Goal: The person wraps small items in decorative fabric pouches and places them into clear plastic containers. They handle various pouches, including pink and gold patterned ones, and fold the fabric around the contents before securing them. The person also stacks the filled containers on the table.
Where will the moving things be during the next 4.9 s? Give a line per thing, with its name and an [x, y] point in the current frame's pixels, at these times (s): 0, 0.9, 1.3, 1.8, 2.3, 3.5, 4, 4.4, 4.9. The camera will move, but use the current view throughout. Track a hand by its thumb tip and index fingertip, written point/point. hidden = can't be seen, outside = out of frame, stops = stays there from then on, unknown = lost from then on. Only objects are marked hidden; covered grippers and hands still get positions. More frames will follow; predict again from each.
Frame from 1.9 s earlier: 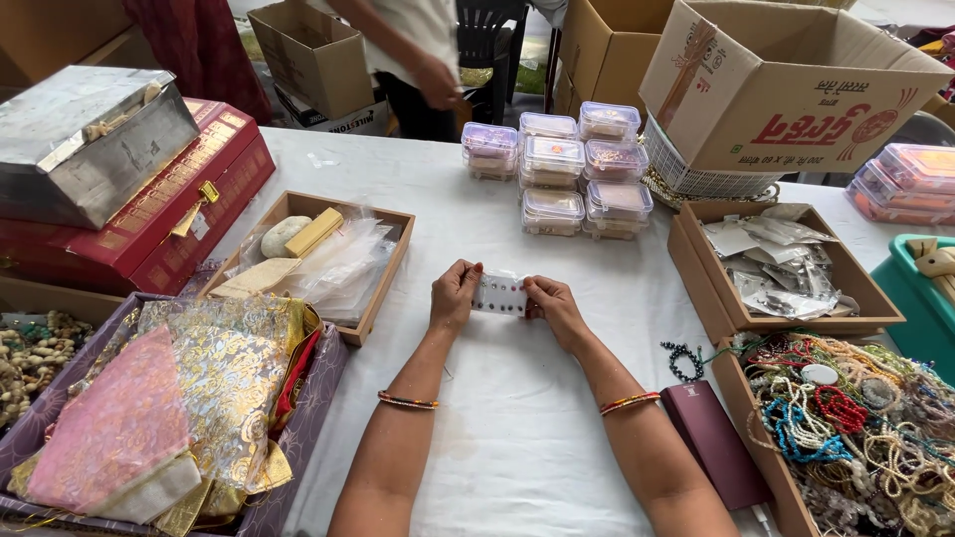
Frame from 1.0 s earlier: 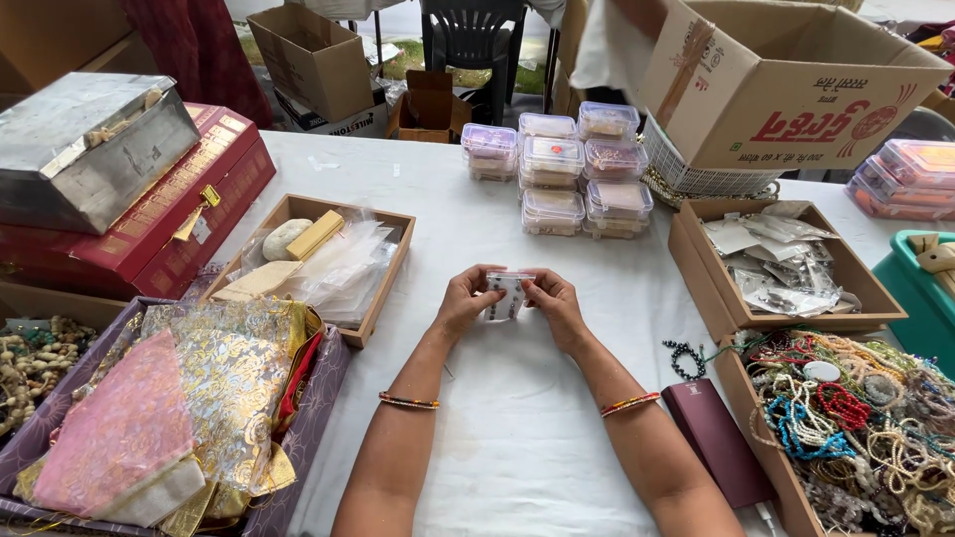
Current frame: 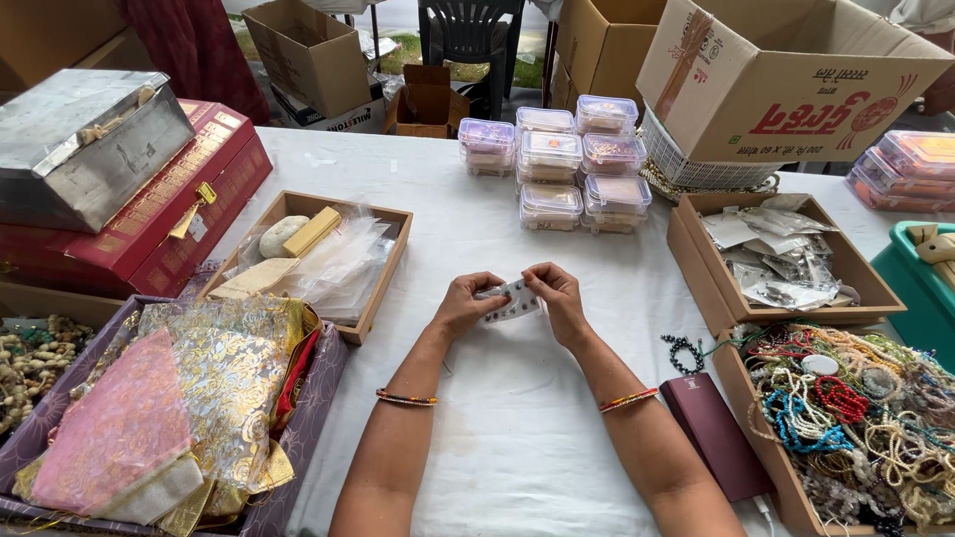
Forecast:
clear packet with white card of studs: [509, 301] [506, 284] [508, 285] [513, 293] [504, 286] [505, 274] stops
left hand: [508, 298]/[507, 289] [489, 270]/[493, 266] [496, 277]/[494, 273] [499, 281]/[499, 278] [492, 273]/[492, 272] [500, 278]/[499, 270] [502, 281]/[499, 276] stops
right hand: [530, 273]/[525, 271] [533, 272]/[531, 279] [537, 269]/[534, 273] [539, 267]/[538, 272] [530, 276]/[530, 281] [519, 284]/[521, 277] [519, 280]/[519, 277] [510, 284]/[512, 279] [512, 285]/[514, 282]

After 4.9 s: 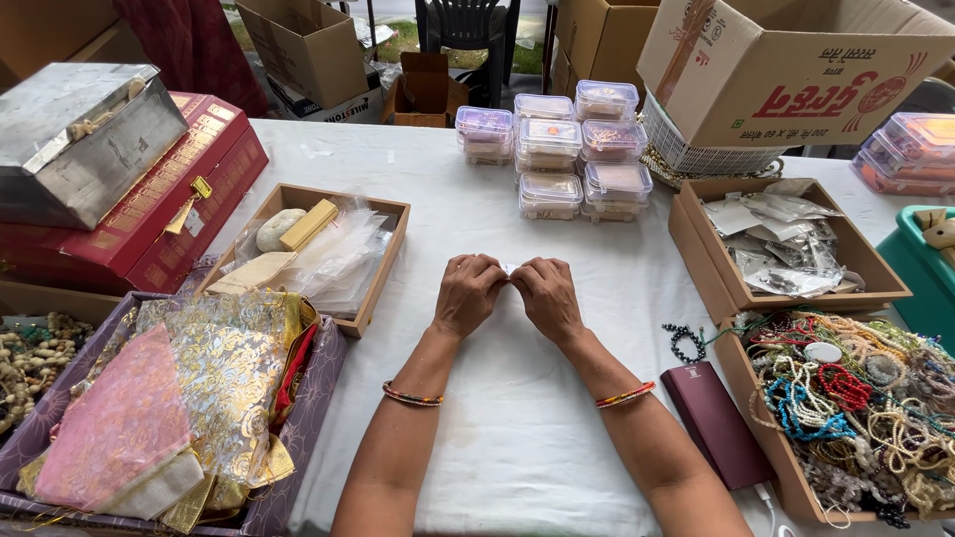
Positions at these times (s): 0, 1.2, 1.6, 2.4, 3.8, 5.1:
clear packet with white card of studs: [507, 272] [509, 271] [507, 270] [514, 278] [502, 287] [542, 240]
pink sheer drawstring pouch: [124, 421] [124, 421] [124, 421] [124, 421] [124, 421] [499, 264]
left hand: [506, 279]/[502, 276] [502, 277]/[495, 272] [501, 278]/[496, 274] [508, 281]/[488, 240] [225, 346]/[162, 392] [462, 278]/[463, 233]
right hand: [512, 280]/[514, 277] [531, 273]/[517, 267] [520, 279]/[516, 262] [536, 261]/[533, 263] [530, 280]/[536, 280] [560, 253]/[564, 255]

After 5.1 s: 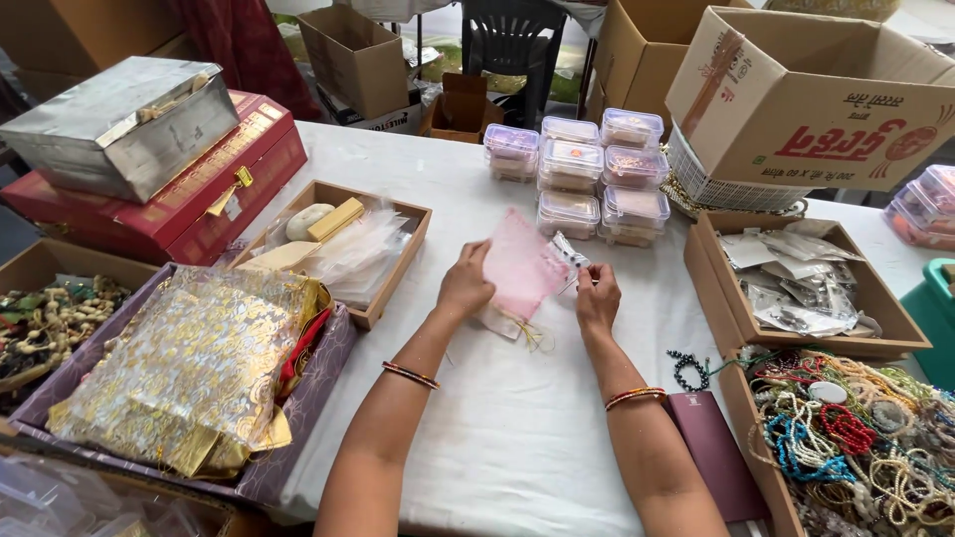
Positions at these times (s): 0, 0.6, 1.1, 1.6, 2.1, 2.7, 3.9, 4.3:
clear packet with white card of studs: [567, 255] [566, 254] [541, 261] [549, 263] [528, 298] [529, 299] [512, 292] [512, 298]
pink sheer drawstring pouch: [522, 273] [510, 274] [493, 267] [525, 293] [485, 258] [478, 270] [492, 267] [495, 277]
left hand: [486, 282]/[491, 239] [486, 316]/[496, 301] [473, 275]/[468, 274] [505, 292]/[507, 275] [469, 279]/[465, 262] [483, 297]/[482, 290] [491, 271]/[487, 271] [510, 289]/[513, 285]
right hand: [583, 269]/[587, 272] [596, 265]/[599, 267] [570, 272]/[564, 261] [578, 274]/[573, 261] [562, 285]/[545, 281] [559, 287]/[543, 286] [527, 287]/[527, 280] [520, 296]/[522, 291]

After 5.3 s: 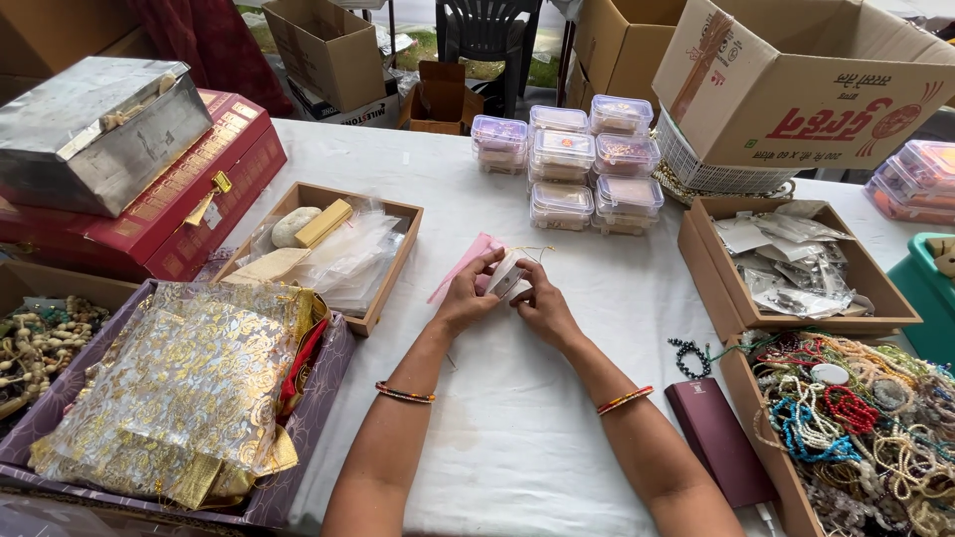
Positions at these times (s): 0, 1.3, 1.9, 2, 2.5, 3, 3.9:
clear packet with white card of studs: [503, 279] [525, 321] [505, 349] [497, 348] [502, 324] [496, 297] [487, 301]
pink sheer drawstring pouch: [477, 268] [510, 327] [503, 326] [511, 320] [530, 290] [517, 277] [507, 288]
left hand: [493, 297]/[502, 249] [513, 256]/[517, 259] [518, 265]/[521, 265] [521, 264]/[523, 264] [528, 306]/[517, 263] [463, 255]/[461, 256] [483, 271]/[476, 255]
right hand: [521, 303]/[517, 262] [547, 300]/[546, 286] [544, 302]/[556, 279] [539, 302]/[550, 276] [559, 260]/[567, 245] [557, 251]/[564, 248] [536, 287]/[538, 279]

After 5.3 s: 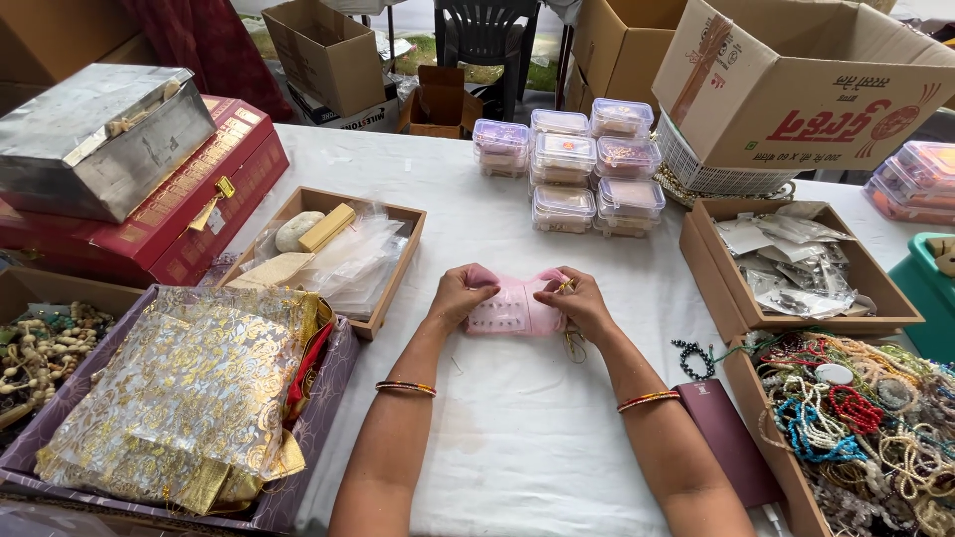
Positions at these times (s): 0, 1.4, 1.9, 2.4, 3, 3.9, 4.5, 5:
pink sheer drawstring pouch: [516, 304] [504, 312] [511, 284] [500, 284] [524, 302] [525, 306] [516, 306] [532, 315]
left hand: [499, 290]/[495, 284] [487, 306]/[497, 305] [499, 288]/[501, 286] [484, 283]/[488, 283] [513, 325]/[517, 306] [516, 330]/[525, 311] [522, 331]/[523, 312] [518, 335]/[526, 320]
right hand: [537, 290]/[541, 282] [520, 329]/[512, 305] [535, 301]/[529, 288] [528, 305]/[521, 305] [533, 293]/[537, 257] [531, 284]/[529, 263] [511, 326]/[501, 319] [523, 289]/[526, 282]

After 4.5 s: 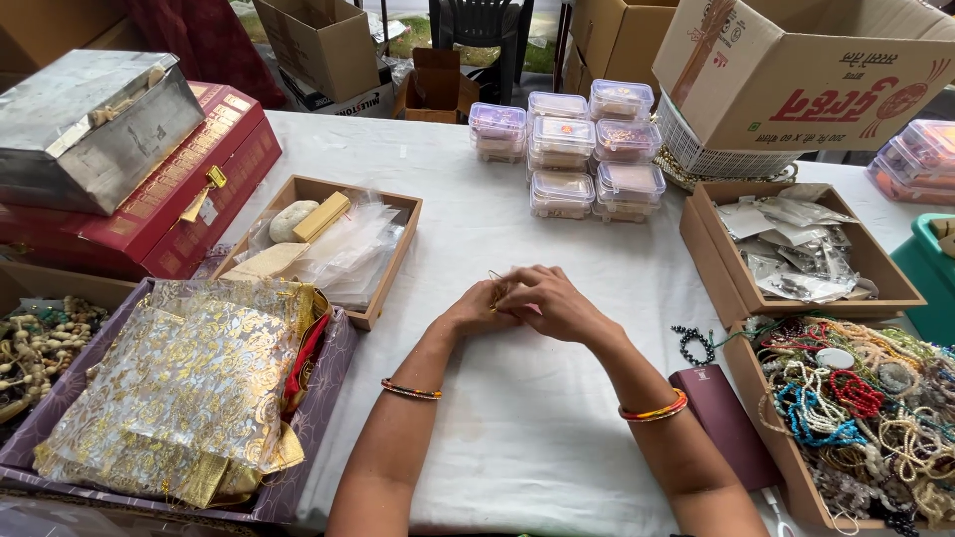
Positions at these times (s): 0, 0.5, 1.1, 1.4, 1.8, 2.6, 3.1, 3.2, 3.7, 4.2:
pink sheer drawstring pouch: [515, 298] [531, 308] [533, 304] [536, 300] [526, 292] [519, 293] [517, 298] [516, 297] [518, 301] [531, 297]
left hand: [521, 323]/[522, 304] [517, 328]/[525, 312] [523, 324]/[529, 309] [529, 311]/[522, 292] [517, 283]/[513, 281] [510, 282]/[515, 277] [499, 265]/[500, 262] [503, 269]/[502, 266] [510, 288]/[518, 294] [522, 287]/[519, 274]
right hand: [509, 319]/[499, 313] [521, 281]/[525, 274] [532, 291]/[527, 294] [534, 297]/[531, 294] [549, 252]/[563, 256] [519, 287]/[530, 267] [520, 300]/[519, 295] [521, 302]/[517, 299] [531, 297]/[518, 285] [542, 281]/[539, 270]

